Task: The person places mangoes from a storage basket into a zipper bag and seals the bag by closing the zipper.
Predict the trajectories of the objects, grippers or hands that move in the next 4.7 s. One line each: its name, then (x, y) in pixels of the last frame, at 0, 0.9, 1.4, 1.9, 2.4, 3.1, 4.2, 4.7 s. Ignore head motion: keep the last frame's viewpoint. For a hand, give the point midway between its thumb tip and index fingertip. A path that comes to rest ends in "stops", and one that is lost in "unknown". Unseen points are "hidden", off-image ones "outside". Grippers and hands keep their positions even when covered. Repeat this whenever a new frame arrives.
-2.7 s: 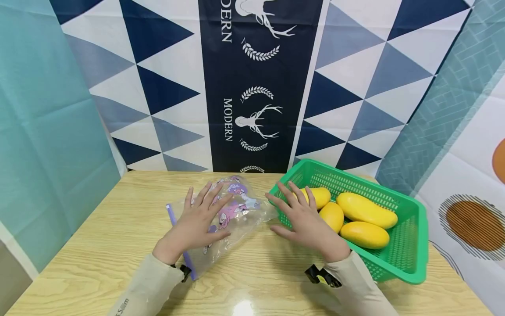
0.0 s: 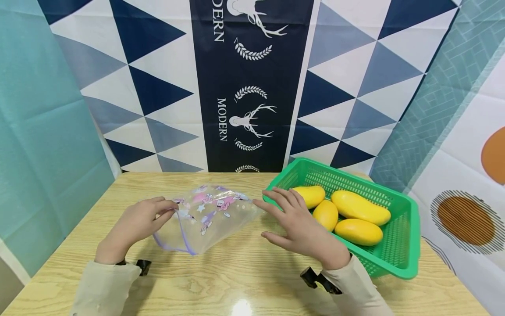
clear zipper bag with purple trim and cartoon print: (207, 217) (189, 225) (194, 187) (226, 207) (225, 215) (227, 221) (218, 224) (220, 224)
left hand: (184, 211) (166, 199) (183, 194) (212, 204) (216, 207) (210, 206) (204, 201) (211, 204)
right hand: (265, 217) (302, 192) (306, 189) (272, 210) (252, 250) (263, 240) (275, 244) (275, 242)

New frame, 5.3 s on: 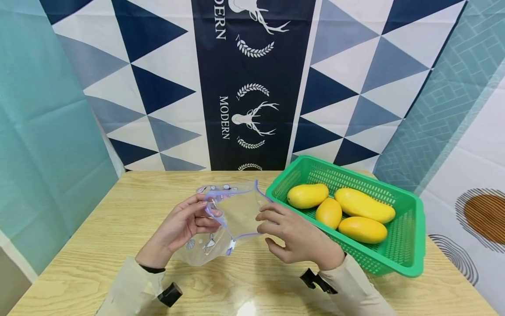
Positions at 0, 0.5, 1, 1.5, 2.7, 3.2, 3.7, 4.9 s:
right hand: (270, 236) (272, 227) (280, 217) (292, 202) (320, 180) (325, 179) (324, 181) (324, 189)

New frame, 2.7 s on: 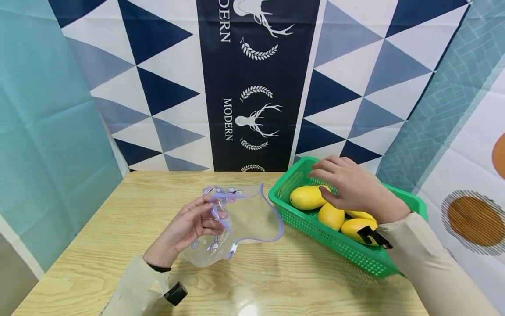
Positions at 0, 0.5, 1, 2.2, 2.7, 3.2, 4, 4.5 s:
right hand: (324, 182) (328, 181) (327, 183) (327, 190) (325, 191) (323, 192) (328, 193) (327, 194)

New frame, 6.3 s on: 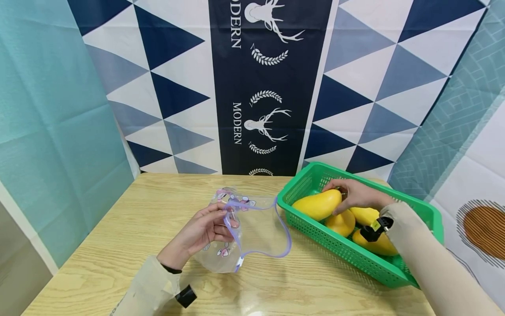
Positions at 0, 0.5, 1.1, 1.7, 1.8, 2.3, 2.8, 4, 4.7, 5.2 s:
yellow mango: (317, 205) (318, 198) (320, 191) (321, 187) (321, 187) (320, 186) (318, 189) (309, 203) (299, 216) (295, 220)
right hand: (335, 203) (339, 197) (344, 190) (347, 186) (347, 185) (350, 187) (349, 190) (342, 201) (331, 211) (326, 215)

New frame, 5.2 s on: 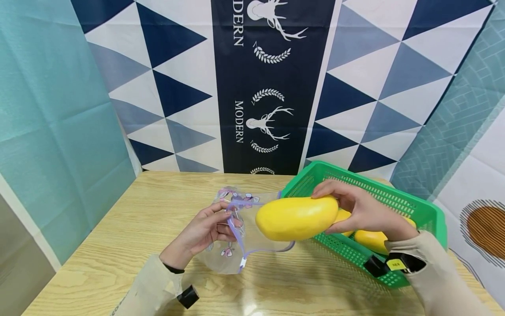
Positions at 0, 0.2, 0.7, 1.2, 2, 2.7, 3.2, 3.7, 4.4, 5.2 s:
yellow mango: (297, 219) (294, 220) (286, 221) (279, 221) (270, 222) (264, 227) (256, 231) (248, 233) (236, 236) (237, 236)
right hand: (328, 214) (324, 216) (310, 219) (301, 220) (286, 223) (275, 228) (275, 226) (277, 232) (293, 231) (319, 215)

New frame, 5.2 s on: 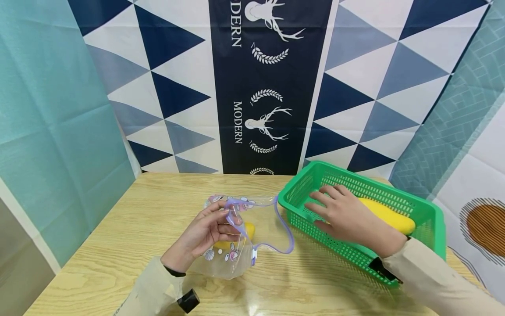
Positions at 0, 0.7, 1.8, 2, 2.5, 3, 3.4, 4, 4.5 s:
right hand: (318, 215) (337, 208) (360, 210) (359, 213) (356, 216) (353, 216) (351, 217) (350, 221) (347, 221)

